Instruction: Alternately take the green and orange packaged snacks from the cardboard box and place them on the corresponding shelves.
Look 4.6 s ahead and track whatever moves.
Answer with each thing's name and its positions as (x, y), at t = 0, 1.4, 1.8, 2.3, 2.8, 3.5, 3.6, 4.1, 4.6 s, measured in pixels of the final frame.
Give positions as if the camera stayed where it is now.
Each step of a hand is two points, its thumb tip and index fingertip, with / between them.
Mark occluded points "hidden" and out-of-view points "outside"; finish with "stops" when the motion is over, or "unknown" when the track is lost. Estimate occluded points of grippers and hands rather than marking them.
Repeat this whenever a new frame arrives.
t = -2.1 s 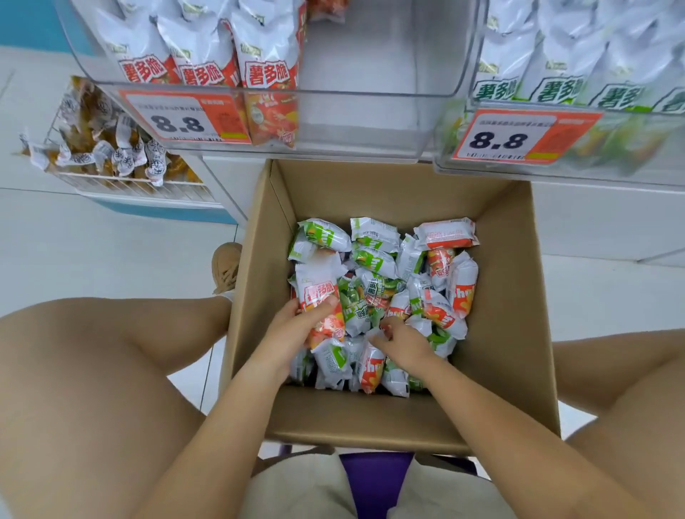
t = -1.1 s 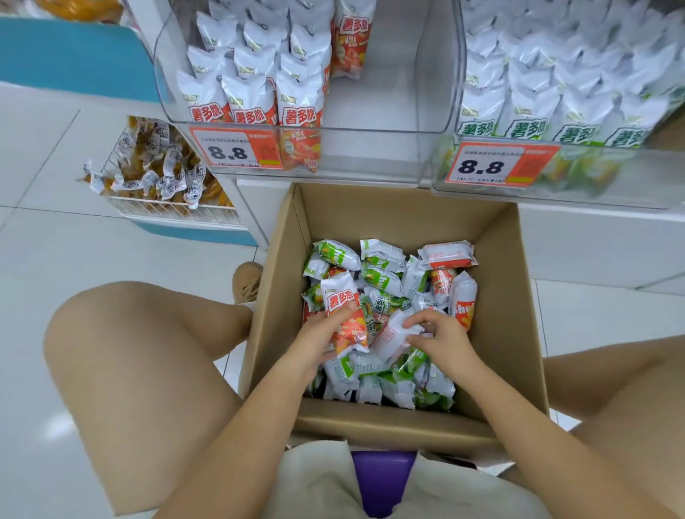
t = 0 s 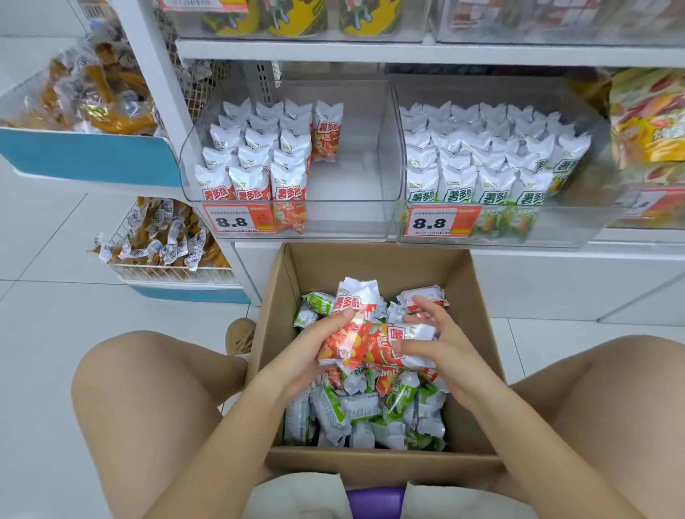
orange and white snack packet: (349, 324) (298, 143) (289, 153) (289, 136) (324, 138) (325, 156) stops
orange and white snack packet: (398, 346) (341, 124) (326, 128) stops
orange and white snack packet: (289, 198) (289, 198) (289, 198) (289, 198) (289, 198) (289, 198) (294, 189) (264, 183) (277, 189)
left hand: (356, 314)/(367, 317) (317, 158)/(289, 121) (304, 167)/(284, 133) (302, 152)/(278, 120) (303, 162)/(308, 156) (279, 164)/(287, 161) (274, 160)/(281, 159) (250, 169)/(248, 161) (248, 171)/(249, 156)
right hand: (389, 343)/(406, 297) (321, 139)/(340, 138) (314, 142)/(335, 132) (278, 153)/(281, 126) (314, 140)/(332, 126) (322, 192)/(331, 191) (330, 200)/(329, 192) (274, 179)/(280, 172) (278, 165)/(293, 172)

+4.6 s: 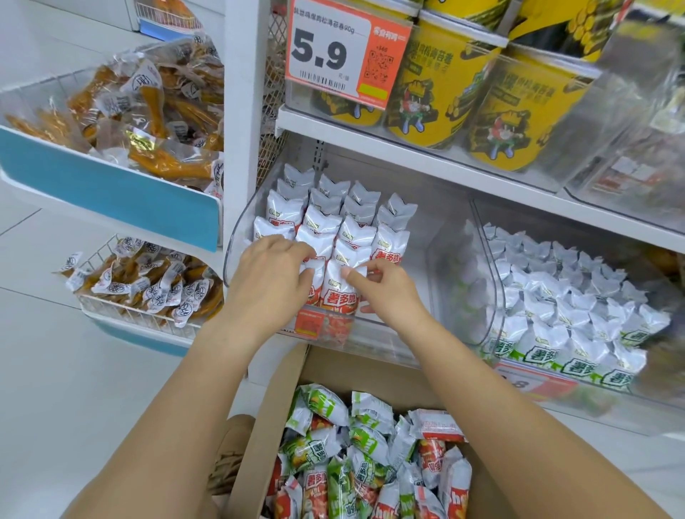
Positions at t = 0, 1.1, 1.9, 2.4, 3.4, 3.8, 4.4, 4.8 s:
orange and white snack packet: hidden hidden (404, 490) (376, 450) (387, 467) outside (413, 421) (403, 282)
orange and white snack packet: (456, 485) (456, 485) (447, 485) (442, 485) (426, 515) outside (507, 483) (550, 296)
left hand: (308, 264)/(311, 243) (375, 488)/(375, 483) outside/(393, 460) (398, 484)/(369, 455) (414, 475)/(390, 460) outside/(393, 500) (427, 475)/(374, 388) (406, 298)/(386, 240)
right hand: (343, 263)/(353, 270) outside/(426, 483) (407, 507)/(397, 446) (432, 484)/(436, 470) (435, 493)/(433, 470) outside/(451, 498) (513, 502)/(522, 446) (539, 312)/(582, 271)

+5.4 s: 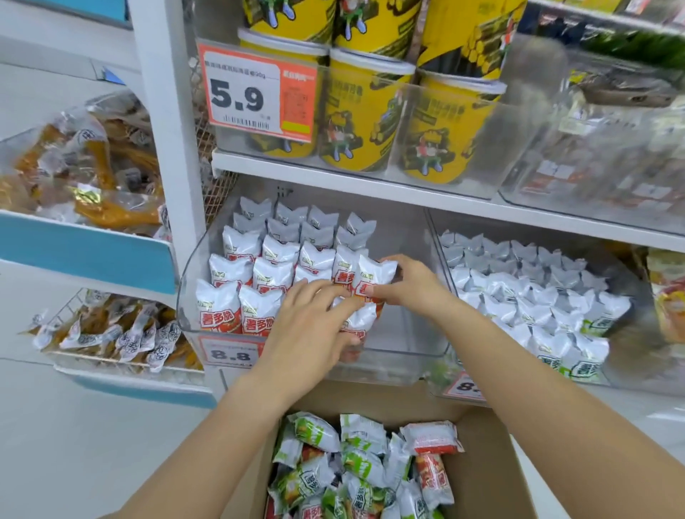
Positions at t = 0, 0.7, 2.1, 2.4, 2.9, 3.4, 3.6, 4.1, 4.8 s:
orange and white snack packet: (356, 321) (344, 329) stops
orange and white snack packet: (374, 278) (343, 289) (349, 286) stops
green and white snack packet: outside outside outside outside outside outside outside outside (334, 507)
left hand: (351, 346)/(355, 305) (331, 314)/(322, 285) (314, 310)/(306, 280) (332, 390)/(337, 365) outside outside outside outside outside/(351, 513)
right hand: (365, 291)/(374, 268) (353, 276)/(343, 305) (368, 246)/(373, 239) (394, 400)/(385, 386) outside outside outside outside outside

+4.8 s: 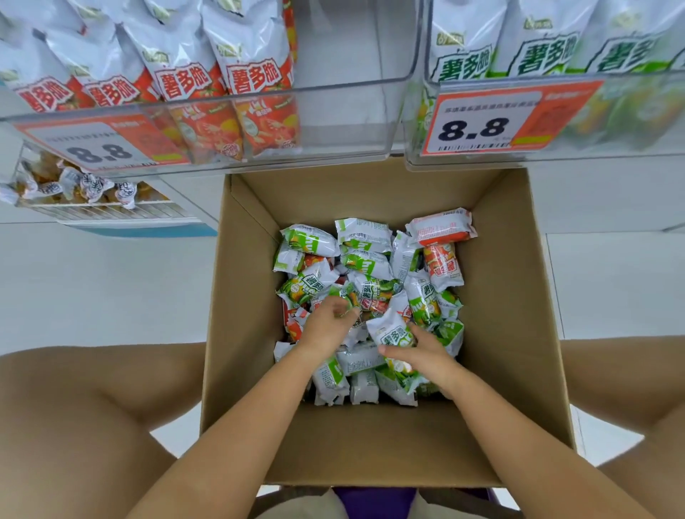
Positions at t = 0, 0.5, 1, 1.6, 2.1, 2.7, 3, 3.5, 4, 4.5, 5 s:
green and white snack packet: (395, 344) (413, 337) (413, 312) (459, 321) hidden outside outside outside outside outside outside
green and white snack packet: (344, 300) (351, 333) (358, 302) (381, 284) outside outside outside outside outside outside outside
left hand: (360, 309)/(352, 303) (345, 328)/(366, 307) (383, 303)/(344, 268) (422, 296)/(393, 255) unknown
right hand: (381, 342)/(392, 320) (403, 326)/(413, 316) (413, 286)/(428, 282) (448, 311)/(444, 269) unknown

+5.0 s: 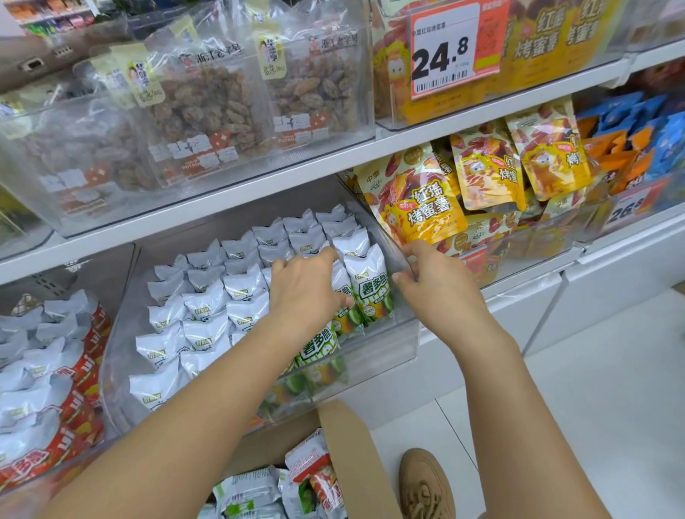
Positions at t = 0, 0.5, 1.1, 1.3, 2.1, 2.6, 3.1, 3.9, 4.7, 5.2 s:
green and white snack packet: (344, 297) (328, 289) stops
left hand: (355, 291)/(334, 252) (344, 313)/(301, 252) outside outside outside/(238, 471) outside/(231, 488) outside/(228, 492) outside/(241, 499) outside outside
right hand: (398, 266)/(401, 245) (392, 288)/(407, 261) outside outside (308, 479)/(281, 447) outside/(273, 488) outside/(293, 512) outside outside/(268, 511) outside

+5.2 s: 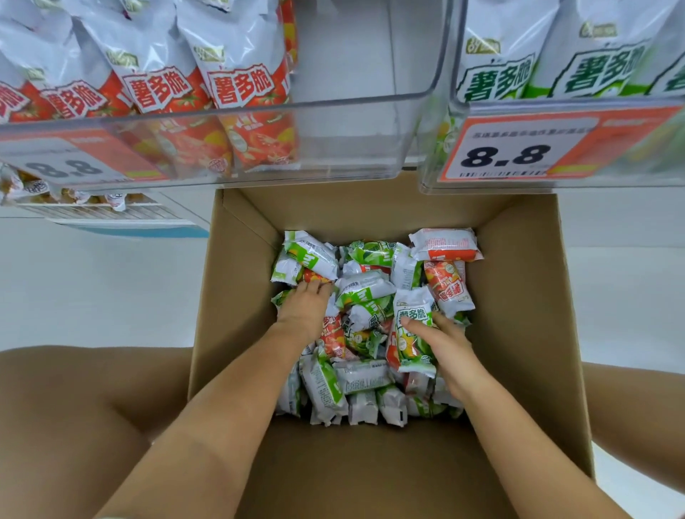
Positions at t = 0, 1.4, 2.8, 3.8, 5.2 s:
green and white snack packet: (414, 330) hidden outside outside hidden
green and white snack packet: (289, 302) hidden outside outside hidden
green and white snack packet: (364, 289) (364, 289) (364, 289) (364, 289) (376, 312)

